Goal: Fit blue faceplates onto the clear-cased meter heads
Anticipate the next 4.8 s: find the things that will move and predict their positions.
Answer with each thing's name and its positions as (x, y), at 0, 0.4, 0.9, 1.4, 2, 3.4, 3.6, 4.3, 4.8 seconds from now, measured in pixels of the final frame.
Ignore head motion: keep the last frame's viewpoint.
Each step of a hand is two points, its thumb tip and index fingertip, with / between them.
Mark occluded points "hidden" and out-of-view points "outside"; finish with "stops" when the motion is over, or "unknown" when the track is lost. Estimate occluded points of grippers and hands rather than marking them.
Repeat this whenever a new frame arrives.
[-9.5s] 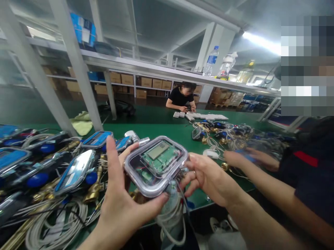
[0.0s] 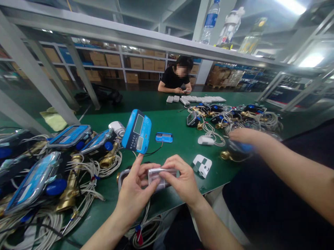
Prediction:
blue faceplate: (137, 132) (142, 135) (169, 125) (158, 131) (155, 149) (148, 169) stops
roll of silver labels: (159, 177) (160, 177) (177, 159) (174, 155) stops
small silver label sticker: hidden hidden (187, 152) (175, 161) (154, 194) (136, 174) stops
left hand: (160, 177)/(143, 154) (166, 173)/(146, 152) (179, 161)/(166, 140) (173, 160)/(158, 144) (150, 192)/(147, 167) (110, 170)/(113, 156) (111, 170)/(113, 156) stops
right hand: (160, 171)/(161, 171) (165, 168)/(162, 168) (190, 155)/(191, 152) (180, 159)/(178, 161) (170, 145)/(168, 143) (166, 164)/(168, 165) stops

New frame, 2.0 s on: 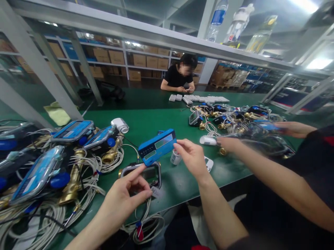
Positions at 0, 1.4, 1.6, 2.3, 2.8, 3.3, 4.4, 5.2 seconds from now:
blue faceplate: (158, 147) (150, 167) (150, 166) (150, 167) (150, 166) (150, 167) (145, 166) (144, 176)
small silver label sticker: (156, 192) (138, 171) (138, 171) (138, 171) (138, 170) (138, 171) (133, 171) (133, 181)
left hand: (152, 189)/(149, 165) (114, 166)/(116, 152) (114, 166)/(116, 152) (115, 166)/(117, 153) (116, 166)/(116, 154) (127, 173)/(117, 153) (125, 175)/(109, 157) (128, 192)/(127, 199)
right hand: (173, 143)/(171, 142) (168, 162)/(170, 163) (168, 161)/(170, 163) (167, 162)/(169, 164) (167, 162)/(169, 163) (167, 163)/(169, 164) (163, 169)/(167, 168) (162, 178)/(163, 182)

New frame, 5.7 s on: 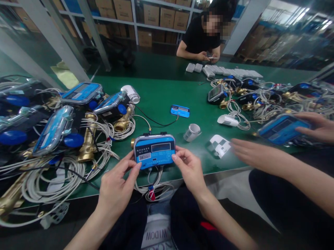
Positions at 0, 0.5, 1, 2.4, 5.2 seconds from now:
left hand: (139, 163)/(138, 171) (139, 163)/(139, 167) (139, 164)/(138, 167) (141, 162)/(138, 165) (147, 139)/(150, 125)
right hand: (173, 154)/(175, 159) (172, 155)/(173, 159) (174, 153)/(173, 158) (175, 152)/(174, 160) (232, 108)/(236, 104)

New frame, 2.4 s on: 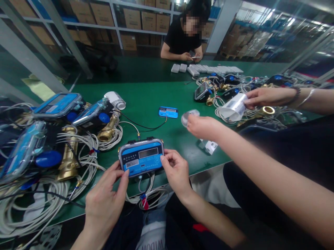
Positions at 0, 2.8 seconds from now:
left hand: (127, 172)/(126, 175) (131, 147)/(133, 131)
right hand: (163, 155)/(163, 163) (211, 105)/(215, 102)

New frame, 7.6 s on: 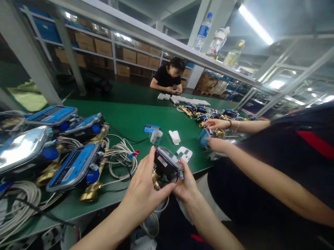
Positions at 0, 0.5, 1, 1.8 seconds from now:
clear-cased meter with brass pipe and cable: (167, 165) (167, 161) (157, 161) (155, 157)
left hand: (169, 179)/(154, 146) (163, 176)/(154, 139) (156, 172)/(147, 139) (152, 171)/(145, 140)
right hand: (177, 157)/(172, 158) (176, 164)/(176, 161) (157, 173)/(164, 169) (152, 154)/(164, 137)

